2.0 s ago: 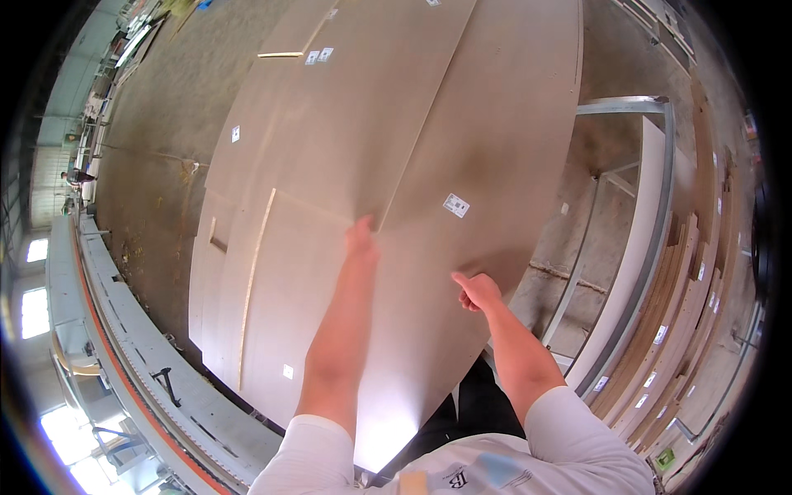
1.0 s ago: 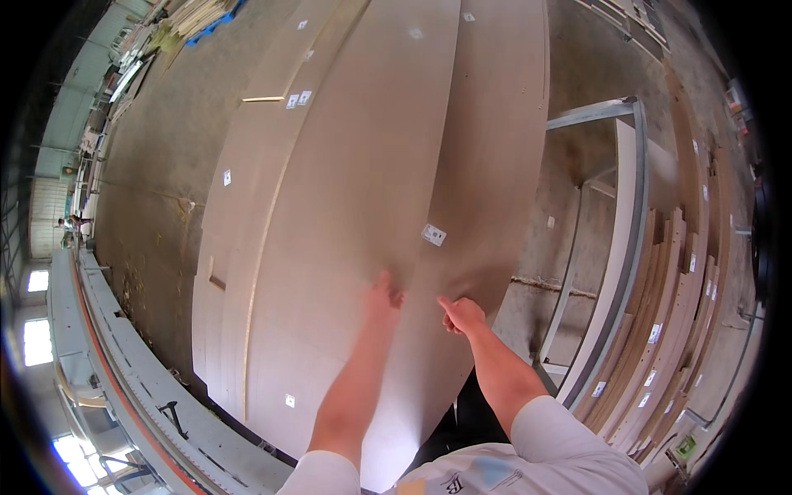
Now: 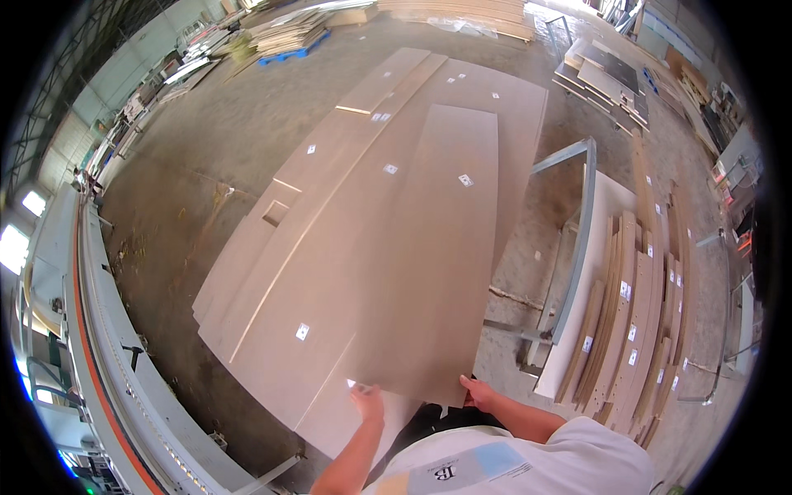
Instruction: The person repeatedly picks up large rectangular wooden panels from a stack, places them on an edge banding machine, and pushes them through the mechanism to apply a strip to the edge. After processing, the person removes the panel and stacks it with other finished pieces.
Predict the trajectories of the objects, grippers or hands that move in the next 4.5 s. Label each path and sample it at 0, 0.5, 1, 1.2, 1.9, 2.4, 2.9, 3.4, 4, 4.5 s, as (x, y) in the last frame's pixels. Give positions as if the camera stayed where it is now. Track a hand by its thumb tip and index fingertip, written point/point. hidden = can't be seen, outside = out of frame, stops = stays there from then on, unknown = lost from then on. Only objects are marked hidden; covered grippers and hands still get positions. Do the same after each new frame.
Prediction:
long wooden panel: (439, 241) (450, 298) (445, 297) (443, 309) (417, 337) (355, 414) (306, 475) (300, 488) (298, 461) (305, 468)
left hand: (377, 385)/(361, 383) (405, 447)/(392, 430) (440, 447)/(426, 434) (440, 449)/(432, 438) (416, 465)/(422, 455) outside outside outside outside unknown
right hand: (462, 376)/(455, 383) (471, 424)/(467, 429) (449, 453)/(455, 442) (484, 419)/(495, 403) (483, 440)/(485, 442) outside outside/(370, 486) outside outside outside

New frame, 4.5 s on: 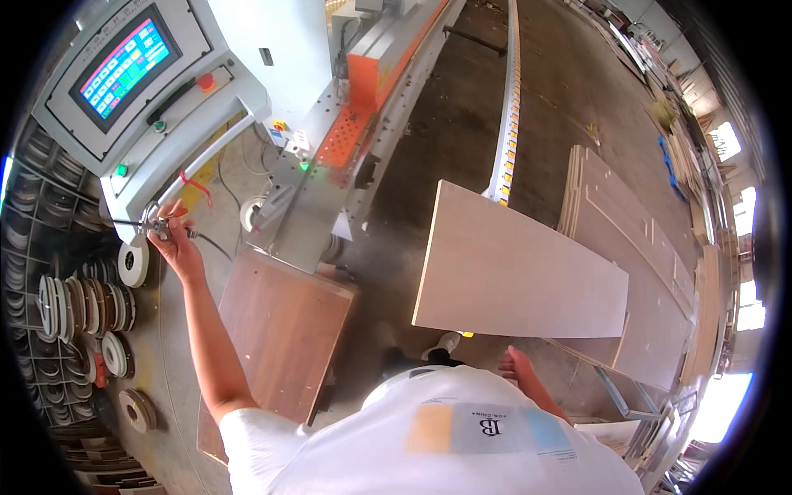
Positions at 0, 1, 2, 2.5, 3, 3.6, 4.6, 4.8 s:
long wooden panel: (526, 272) (526, 271) (510, 271) (510, 271) (510, 271) (513, 281) (503, 267) (501, 268)
air blow gun with hose: (158, 226) (304, 327) (472, 317) (573, 343) (544, 352) (510, 369) (293, 364) (193, 292)
left hand: (173, 216)/(166, 208) (293, 333)/(273, 325) (416, 327)/(400, 322) (527, 346)/(517, 339) (505, 366)/(490, 363) (473, 372)/(469, 370) (285, 337)/(281, 332) (202, 274)/(192, 271)
right hand: (510, 350)/(505, 354) (513, 330)/(503, 338) (526, 360)/(520, 364) (558, 356)/(548, 360) (574, 338)/(562, 340) (577, 324)/(569, 329) (571, 321)/(563, 327) (561, 330)/(555, 333)

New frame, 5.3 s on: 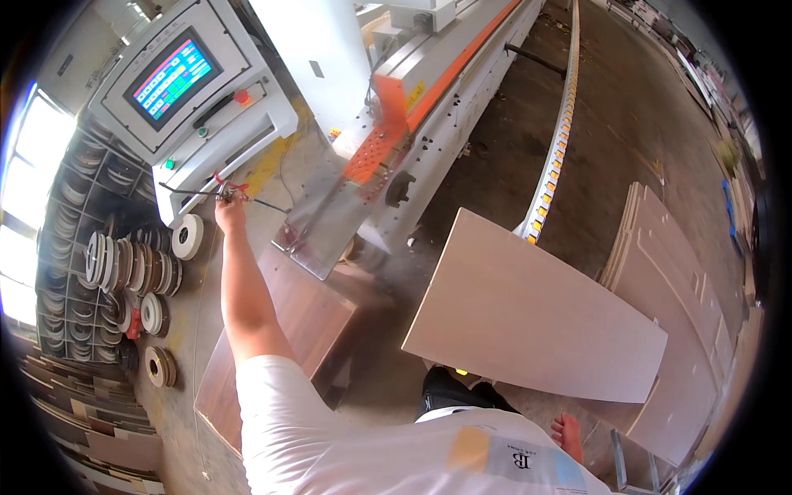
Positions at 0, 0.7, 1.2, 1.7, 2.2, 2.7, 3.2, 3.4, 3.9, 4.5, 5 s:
long wooden panel: (538, 316) (541, 325) (544, 330) (524, 322) (511, 293) (504, 278) (531, 248) (543, 240) (622, 82) stops
left hand: (241, 189)/(240, 189) (488, 344)/(494, 321) (504, 351)/(508, 329) (451, 312)/(455, 290) (406, 265)/(404, 246) (398, 251)/(394, 233) (424, 211)/(419, 194) (433, 194)/(428, 183) (505, 253)/(508, 238) (553, 393)/(548, 391) (564, 410)/(558, 402)
right hand: (566, 417)/(563, 417) (606, 393)/(597, 390) (616, 403)/(606, 398) (592, 412)/(581, 403) (571, 390)/(561, 387) (570, 371)/(559, 373) (590, 334)/(580, 335) (594, 328)/(585, 328) (523, 442)/(519, 444) (586, 433)/(577, 434) (619, 433)/(612, 445)

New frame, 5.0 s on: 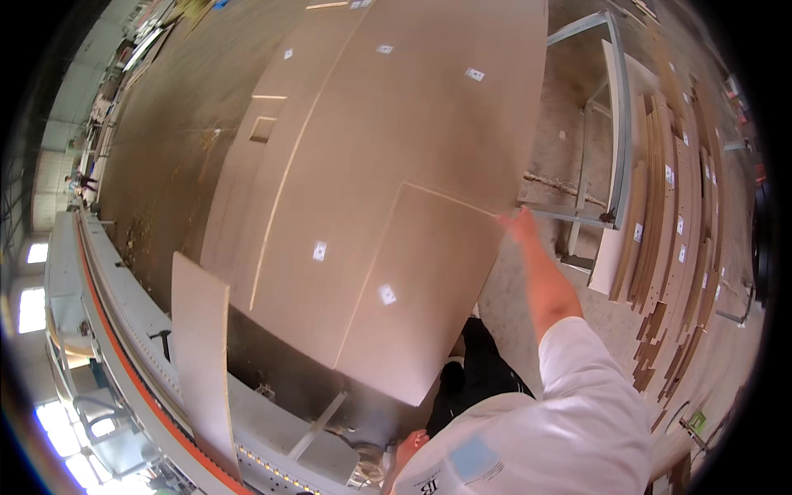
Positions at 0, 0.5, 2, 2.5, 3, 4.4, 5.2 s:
shorter wooden panel: (470, 105) (468, 103) (440, 188) (405, 289) (410, 456) outside outside
left hand: (427, 435)/(423, 429) (434, 414)/(430, 410) (382, 323)/(388, 316) (348, 416)/(359, 409) outside outside outside
right hand: (499, 218)/(522, 208) (494, 225)/(512, 208) (490, 262)/(478, 276) (510, 217)/(492, 219) (450, 338)/(418, 347) (346, 461)/(335, 463) (423, 476)/(414, 465)

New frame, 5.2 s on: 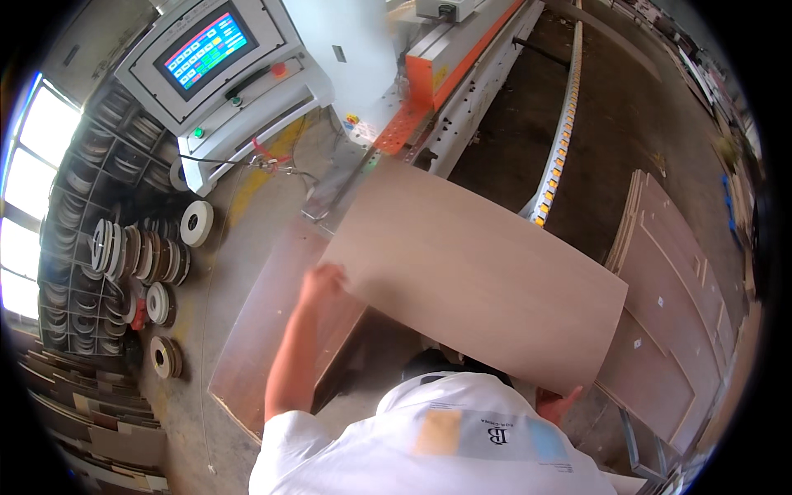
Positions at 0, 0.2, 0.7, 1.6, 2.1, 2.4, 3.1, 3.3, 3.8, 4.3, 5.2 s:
shorter wooden panel: (476, 272) (470, 271) (473, 270) (529, 304) (538, 320) (548, 321) (533, 318) (523, 312) (506, 301) (519, 306) (495, 296)
air blow gun with hose: (264, 163) (264, 163) (238, 180) (430, 314) (365, 366) (434, 412) (416, 437) (451, 456) (312, 380) (458, 399) (401, 332)
left hand: (338, 263)/(342, 270) (276, 197)/(269, 195) (250, 182)/(247, 180) (421, 320)/(412, 320) (367, 361)/(363, 367) (414, 417)/(402, 407) (403, 442)/(389, 433) (439, 458)/(427, 445) (318, 372)/(318, 379) (444, 407)/(439, 398) (419, 334)/(412, 319)
right hand: (584, 388)/(569, 371) (600, 394)/(588, 385) (599, 390)/(589, 389) (593, 373)/(579, 374) (592, 374)/(579, 376) (592, 371)/(579, 374) (589, 369)/(576, 375) (588, 369)/(576, 375) (595, 363)/(582, 369) (600, 370)/(588, 372) (566, 375)/(566, 373)

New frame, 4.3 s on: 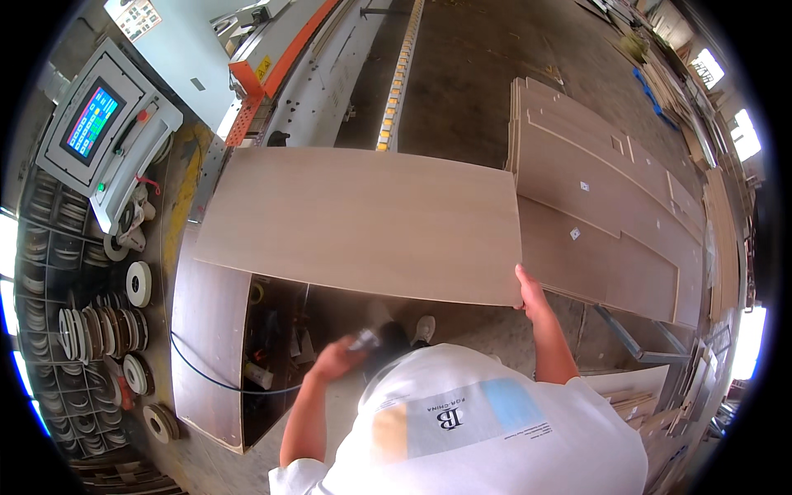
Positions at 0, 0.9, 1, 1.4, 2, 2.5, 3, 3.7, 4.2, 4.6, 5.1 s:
shorter wooden panel: (369, 223) (311, 212) (311, 205) (325, 169) (397, 91) (450, 76) stops
air blow gun with hose: (364, 340) (278, 287) (278, 281) (277, 255) (301, 195) (353, 225) (407, 256) (413, 252) (400, 248) (361, 230) (314, 265)
left hand: (360, 354)/(354, 348) (297, 285)/(289, 275) (295, 280)/(289, 270) (295, 255)/(291, 246) (316, 195)/(315, 203) (356, 253)/(345, 249) (402, 265)/(385, 257) (410, 265)/(394, 256) (400, 258)/(380, 251) (363, 238)/(344, 234) (308, 276)/(294, 268)
right hand: (519, 265)/(509, 274) (481, 284)/(486, 284) (478, 284)/(483, 282) (479, 260)/(486, 259) (482, 195)/(491, 206) (520, 248)/(512, 252) (471, 349)/(464, 349) (489, 321)/(476, 331) (493, 309)/(485, 313) (489, 296)/(483, 299) (483, 226)/(475, 232)

